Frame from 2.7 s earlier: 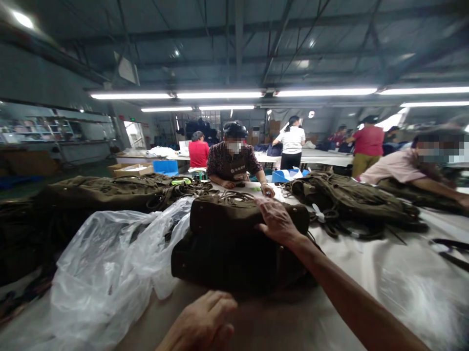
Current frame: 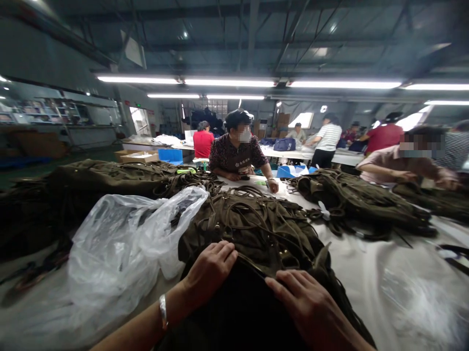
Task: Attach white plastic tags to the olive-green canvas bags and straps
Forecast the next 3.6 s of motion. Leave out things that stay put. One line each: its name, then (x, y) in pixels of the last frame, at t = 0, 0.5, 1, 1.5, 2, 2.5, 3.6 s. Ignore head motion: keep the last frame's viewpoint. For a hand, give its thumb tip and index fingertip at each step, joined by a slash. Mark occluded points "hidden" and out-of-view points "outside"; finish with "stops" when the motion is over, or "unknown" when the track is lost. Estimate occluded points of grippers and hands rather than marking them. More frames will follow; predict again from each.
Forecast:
olive-green canvas bag: (245, 307) (248, 317) (266, 345) (243, 345) (245, 343) (248, 348) outside
left hand: (231, 261)/(238, 254) (240, 275)/(240, 275) outside (211, 287)/(224, 261) (207, 280)/(220, 254) (227, 295)/(228, 287) (222, 321)/(233, 313)
right hand: (282, 291)/(266, 283) (269, 269)/(264, 259) (254, 256)/(259, 251) (260, 257)/(257, 261) (270, 271)/(262, 269) (277, 271)/(275, 269) (253, 320)/(249, 322)

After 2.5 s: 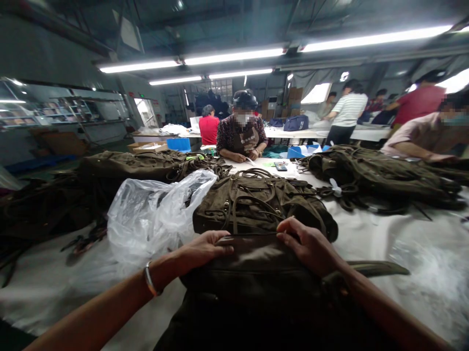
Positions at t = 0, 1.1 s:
olive-green canvas bag: (256, 292) (251, 311)
left hand: (236, 251)/(237, 248) (234, 272)/(242, 267)
right hand: (281, 235)/(280, 234) (260, 273)/(257, 275)

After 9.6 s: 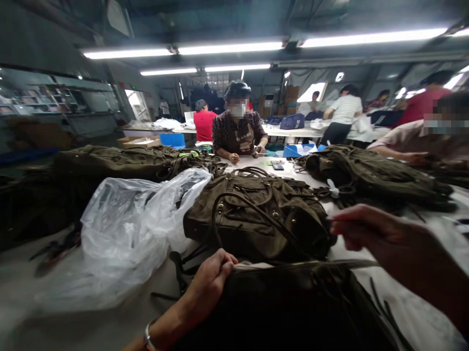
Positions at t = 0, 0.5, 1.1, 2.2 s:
olive-green canvas bag: (275, 310) (255, 304) stops

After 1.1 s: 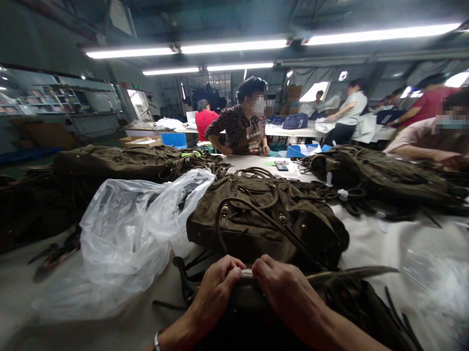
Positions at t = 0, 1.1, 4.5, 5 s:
left hand: (239, 268)/(243, 278) (240, 279)/(246, 275) unknown
right hand: (262, 275)/(256, 283) (253, 281)/(247, 275) unknown

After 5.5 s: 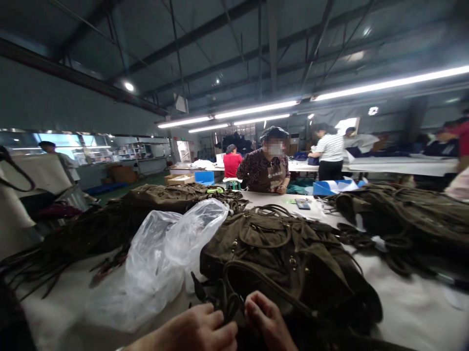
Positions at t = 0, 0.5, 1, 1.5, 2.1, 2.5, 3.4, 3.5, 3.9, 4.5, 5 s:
olive-green canvas bag: (293, 339) outside outside outside outside outside outside outside outside outside outside
folded olive strap with white tag: (200, 306) outside (219, 343) (227, 331) (240, 335) (237, 333) (241, 340) (242, 338) (239, 341) (244, 338) (247, 339)
right hand: (247, 300)/(248, 314) (248, 296)/(249, 310) (248, 296)/(249, 312) (251, 294)/(253, 310) (249, 297)/(250, 311) (251, 298)/(250, 311) (251, 300)/(251, 312) (251, 300)/(251, 312) (250, 301)/(250, 312) (256, 295)/(254, 292) (255, 295)/(257, 297)

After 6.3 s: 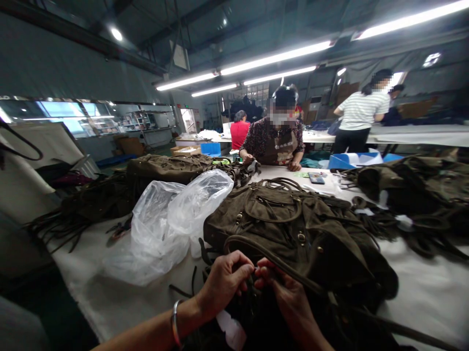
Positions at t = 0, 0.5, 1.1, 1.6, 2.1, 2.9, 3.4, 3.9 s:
olive-green canvas bag: (300, 327) (299, 327) (296, 323) (289, 322) (277, 333) outside outside outside
folded olive strap with white tag: (248, 310) (247, 311) (249, 312) (248, 312) (243, 314) (256, 337) outside (318, 289)
left hand: (253, 267)/(253, 272) (255, 267)/(254, 274) (256, 268)/(256, 275) (258, 275)/(258, 285) (251, 274)/(256, 275) outside/(237, 347) outside (246, 295)/(247, 292)
right hand: (261, 269)/(259, 268) (260, 269)/(260, 273) (259, 273)/(259, 273) (259, 276)/(259, 282) (257, 271)/(257, 277) outside/(288, 346) outside/(274, 350) (301, 298)/(296, 285)

